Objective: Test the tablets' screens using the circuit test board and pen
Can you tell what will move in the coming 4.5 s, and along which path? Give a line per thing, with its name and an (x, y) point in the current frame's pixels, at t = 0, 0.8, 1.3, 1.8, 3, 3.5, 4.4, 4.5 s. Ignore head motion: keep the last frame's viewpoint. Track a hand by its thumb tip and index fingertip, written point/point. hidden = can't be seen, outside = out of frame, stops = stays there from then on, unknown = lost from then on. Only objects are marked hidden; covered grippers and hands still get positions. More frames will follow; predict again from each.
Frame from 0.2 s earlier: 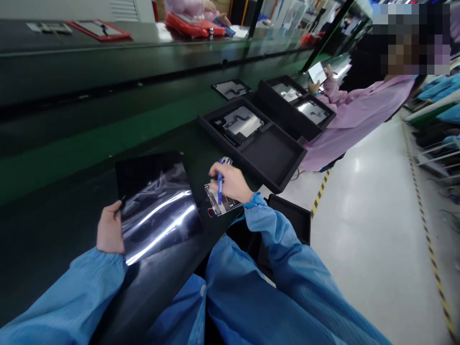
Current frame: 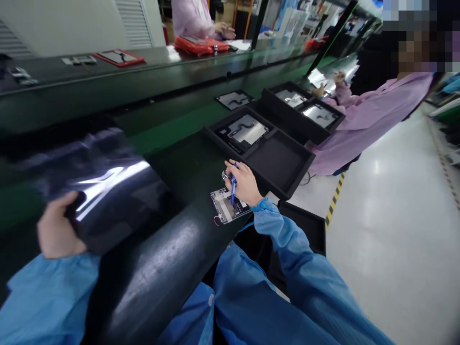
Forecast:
blue pen: (234, 187) (259, 194) (261, 200) (259, 202) (243, 213) (221, 225) (210, 227) (209, 213)
tablet screen panel: (244, 130) (244, 130) (244, 130) (246, 131) (169, 208) stops
circuit test board: (229, 204) (229, 204) (229, 204) (229, 204) (227, 201) (219, 198) stops
right hand: (228, 179)/(225, 176) (252, 181)/(251, 179) (253, 182)/(252, 191) (254, 183)/(253, 193) (225, 216)/(227, 199) (196, 215)/(199, 218) (182, 222)/(196, 229) (182, 207)/(193, 210)

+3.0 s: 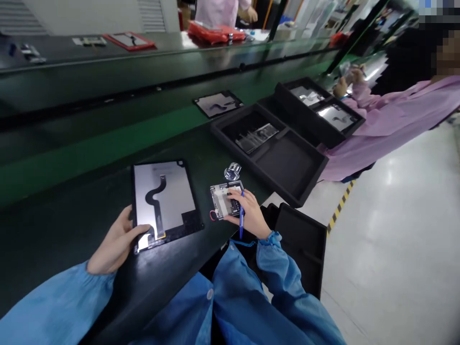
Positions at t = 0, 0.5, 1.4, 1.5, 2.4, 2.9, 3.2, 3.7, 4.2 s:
blue pen: (241, 215) (216, 227) (205, 227) (205, 213) (213, 194) (228, 204) stops
circuit test board: (227, 200) (218, 198) (218, 198) (218, 198) (218, 198) (221, 203) stops
left hand: (159, 225)/(147, 203) (159, 215)/(156, 192) (159, 216)/(158, 192) (160, 216)/(159, 193) (191, 201)/(194, 196) (203, 205)/(204, 202) (204, 207)/(204, 206) stops
right hand: (223, 216)/(227, 199) (191, 213)/(194, 216) (177, 219)/(191, 227) (178, 204)/(189, 208) (189, 190)/(201, 189) (217, 190)/(210, 189) (217, 190)/(211, 190) (216, 190)/(211, 190) (215, 197)/(210, 191)

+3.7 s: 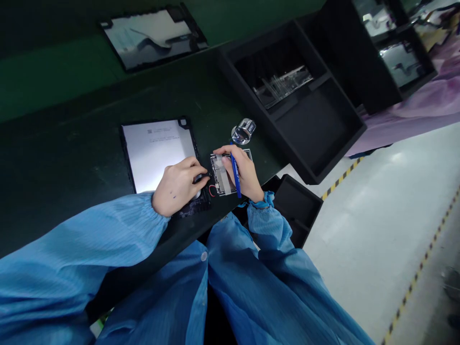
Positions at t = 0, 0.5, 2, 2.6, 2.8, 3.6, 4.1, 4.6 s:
blue pen: (236, 173) (233, 175) (258, 151) (252, 170) (256, 171) (248, 171) (216, 177) (212, 178)
tablet screen panel: (162, 163) (161, 163) (233, 148) (163, 161) (165, 164) (171, 165) (167, 164) (168, 162)
left hand: (207, 175)/(207, 173) (207, 173)/(208, 175) (167, 133)/(198, 153) (124, 149)/(155, 153) (124, 150)/(154, 152) (126, 160)/(152, 153) (132, 160)/(149, 154) (131, 160)/(150, 150)
right hand: (223, 156)/(216, 155) (220, 164)/(215, 156) (234, 142)/(240, 93) (224, 155)/(221, 132) (245, 155)/(242, 160) (242, 156)/(241, 165) (191, 179)/(218, 126) (184, 180)/(219, 127)

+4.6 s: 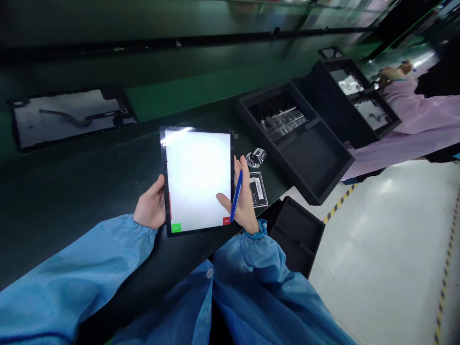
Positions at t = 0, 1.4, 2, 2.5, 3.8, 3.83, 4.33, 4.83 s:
blue pen: (236, 195) (287, 212) (253, 165) (250, 146) (234, 185) (222, 190) (252, 196) (259, 191)
tablet screen panel: (198, 180) (202, 191) (204, 207) (208, 212) (202, 186) stops
left hand: (164, 178)/(181, 170) (174, 179)/(192, 176) (180, 185)/(195, 184) (172, 181)/(191, 177) (168, 176)/(188, 175) (168, 176)/(187, 174) (169, 181)/(185, 174) (166, 183)/(182, 175)
right hand: (214, 196)/(243, 156) (242, 194)/(250, 204) (230, 178)/(233, 120) (235, 126)/(218, 123) (207, 194)/(206, 158) (203, 201)/(199, 164) (233, 182)/(226, 179) (252, 178)/(247, 179)

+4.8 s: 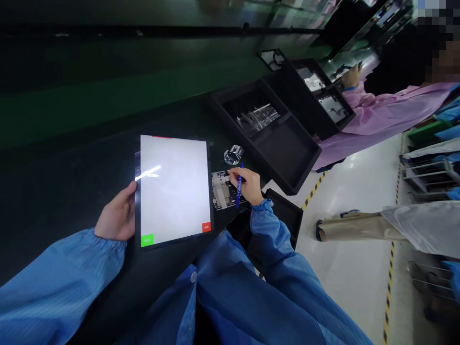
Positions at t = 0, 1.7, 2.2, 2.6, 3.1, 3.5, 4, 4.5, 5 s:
blue pen: (239, 186) (238, 186) (240, 176) (251, 175) (259, 176) (260, 175) (260, 174) (253, 197) (200, 208)
tablet screen panel: (175, 191) hidden hidden outside outside stops
tablet screen panel: (252, 112) (252, 112) (252, 112) (252, 112) (252, 112) (262, 100) (168, 38) (160, 184) (163, 181)
right hand: (231, 174)/(227, 175) (234, 174)/(234, 169) (237, 159)/(235, 148) (249, 158)/(249, 149) (261, 160)/(265, 147) (260, 160)/(262, 155) (260, 159)/(259, 155) (243, 175)/(236, 178) (161, 201)/(176, 205)

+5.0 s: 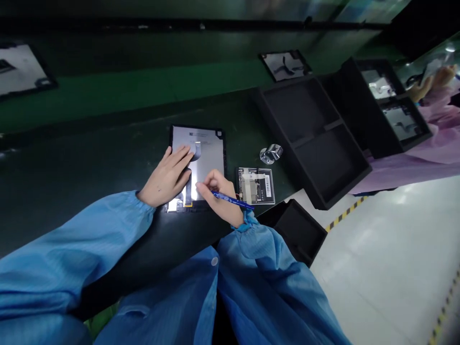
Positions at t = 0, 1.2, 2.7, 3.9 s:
blue pen: (230, 199) (223, 166) (269, 190) (259, 189)
tablet screen panel: (197, 168) (204, 178) (201, 174) (202, 175)
left hand: (191, 170)/(198, 152) (191, 165)/(194, 151) (234, 187)/(236, 186) (235, 186)/(234, 178)
right hand: (198, 184)/(209, 190) (205, 153)/(216, 152) (259, 173)/(258, 174) (252, 173)/(252, 170)

